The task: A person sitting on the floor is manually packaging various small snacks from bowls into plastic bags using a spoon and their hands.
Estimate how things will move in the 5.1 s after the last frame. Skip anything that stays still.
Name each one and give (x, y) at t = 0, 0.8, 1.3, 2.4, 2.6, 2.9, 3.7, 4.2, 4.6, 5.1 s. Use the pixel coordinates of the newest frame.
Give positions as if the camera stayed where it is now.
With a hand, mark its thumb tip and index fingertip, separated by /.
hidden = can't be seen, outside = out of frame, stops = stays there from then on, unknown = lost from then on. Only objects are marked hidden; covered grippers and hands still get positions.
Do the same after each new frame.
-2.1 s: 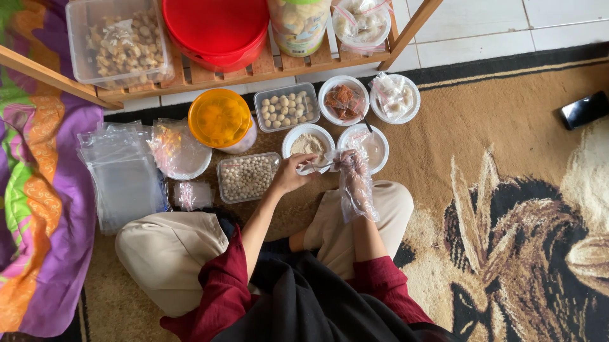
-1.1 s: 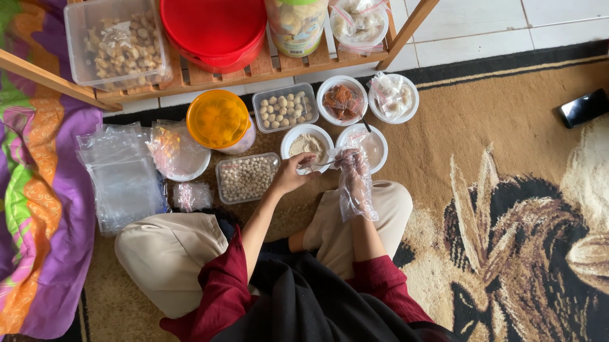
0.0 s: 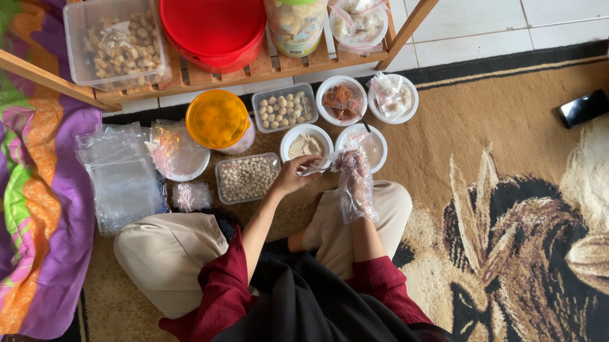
metal spoon: (324, 166) (328, 164) (329, 157) (326, 162) (326, 161) (325, 162) (332, 147) (328, 148) (328, 149) (336, 149)
small clear plastic bag: (307, 169) (308, 170) (299, 163) (307, 167) (306, 168) (307, 168) (287, 166) (285, 166) (282, 164) (290, 158)
left hand: (324, 176)/(323, 159) (316, 179)/(319, 163) (304, 160)/(304, 159) (302, 158)/(315, 174) (299, 157)/(316, 170) (295, 158)/(306, 168) (304, 175)/(297, 156) (302, 176)/(293, 153) (296, 170)/(288, 152) (301, 165)/(296, 147)
right hand: (343, 152)/(335, 161) (345, 152)/(339, 156) (359, 148)/(353, 150) (352, 148)/(345, 153) (352, 148)/(345, 153) (351, 148)/(345, 153) (349, 146)/(348, 141) (343, 144)/(341, 144) (344, 144)/(342, 144) (361, 146)/(356, 146)

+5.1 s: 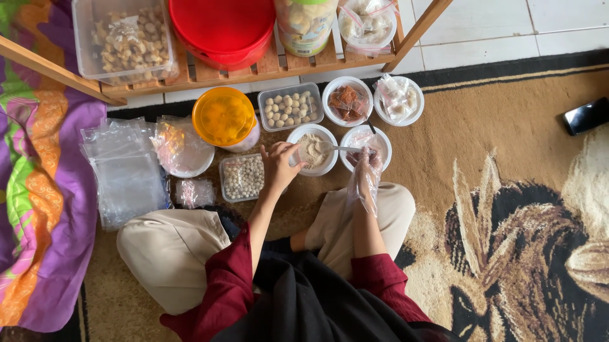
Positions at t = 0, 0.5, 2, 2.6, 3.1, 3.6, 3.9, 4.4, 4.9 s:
left hand: (305, 164)/(300, 146) (310, 162)/(305, 143) (312, 152)/(293, 136) (309, 161)/(298, 143) stops
right hand: (366, 146)/(361, 146) (362, 147)/(360, 147) (367, 155)/(367, 152) (349, 154)/(352, 146) (348, 154)/(349, 148) (346, 149)/(347, 146) (351, 148)/(348, 149) (356, 148)/(352, 149) (364, 149)/(361, 151)

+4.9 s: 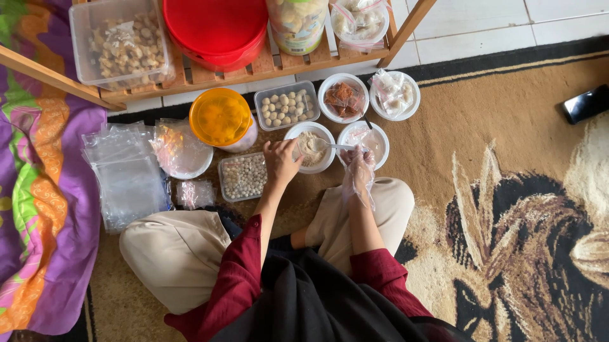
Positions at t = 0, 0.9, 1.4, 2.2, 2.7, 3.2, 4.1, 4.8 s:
metal spoon: (337, 146) (315, 154) (316, 154) (337, 143) (329, 145) (329, 146) (336, 146) (317, 155)
small clear plastic bag: (297, 151) (300, 146) (299, 144) (281, 133) (279, 139) (283, 142) (298, 151) (300, 147)
left hand: (303, 158)/(298, 138) (308, 153)/(300, 135) (307, 151)/(297, 135) (281, 136)/(276, 123) (274, 139)/(274, 126) (290, 143)/(284, 131) (304, 159)/(298, 141) (309, 156)/(301, 138)
right hand: (360, 144)/(357, 146) (325, 161)/(324, 155) (331, 164)/(328, 159) (345, 144)/(346, 141) (340, 142)/(340, 142) (342, 144)/(341, 144) (356, 145)/(355, 147) (331, 166)/(329, 160)

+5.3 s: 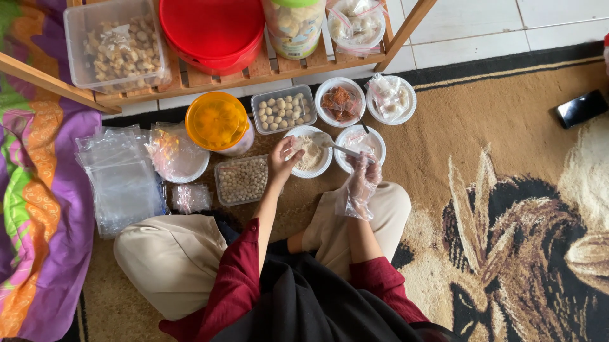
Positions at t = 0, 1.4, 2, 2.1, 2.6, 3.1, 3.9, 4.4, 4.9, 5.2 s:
metal spoon: (340, 147) (334, 146) (325, 150) (325, 150) (329, 150) (336, 147) (316, 160) (321, 159) (329, 156) (326, 153)
left hand: (305, 152)/(293, 137) (291, 147)/(290, 134) (299, 152)/(292, 137) (299, 153)/(293, 137) (304, 158)/(295, 141) (301, 160)/(296, 141) (308, 159)/(301, 140) (307, 156)/(295, 138) (293, 148)/(293, 132) (295, 150)/(295, 131)
right hand: (363, 154)/(360, 154) (345, 147)/(344, 145) (339, 148)/(336, 149) (344, 147)/(341, 148) (345, 147)/(343, 147) (358, 147)/(355, 149) (322, 171)/(323, 166) (338, 168)/(334, 161) (342, 153)/(341, 152) (336, 157)/(357, 147)

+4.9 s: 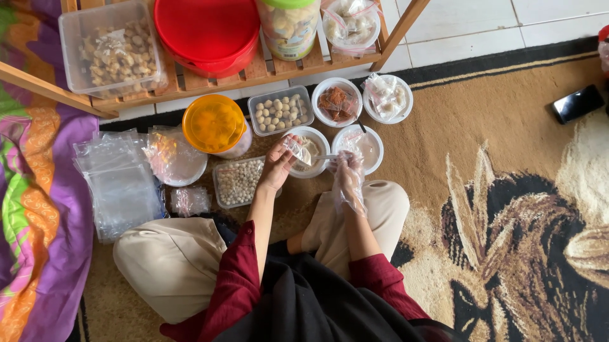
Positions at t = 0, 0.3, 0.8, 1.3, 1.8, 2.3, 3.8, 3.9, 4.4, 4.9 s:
metal spoon: (325, 157) (322, 154) (322, 154) (322, 154) (322, 154) (315, 152) (317, 143) (319, 145) (320, 144) (326, 148)
small clear plastic bag: (297, 150) (298, 149) (310, 159) (307, 161) (282, 147) (265, 150) (281, 152) (282, 153) (287, 154) (288, 156)
left hand: (290, 149)/(290, 133) (292, 151)/(292, 132) (317, 171)/(314, 144) (321, 177)/(317, 142) (284, 156)/(285, 132) (250, 153)/(273, 132) (295, 156)/(285, 136) (297, 158)/(287, 137) (301, 161)/(292, 141) (299, 163)/(293, 143)
right hand: (339, 153)/(338, 152) (333, 158)/(354, 147) (321, 160)/(307, 168) (316, 171)/(309, 171) (343, 152)/(343, 149) (331, 156)/(337, 148) (347, 157)/(353, 148) (352, 150)/(349, 145) (350, 154)/(356, 154) (350, 143)/(345, 144)

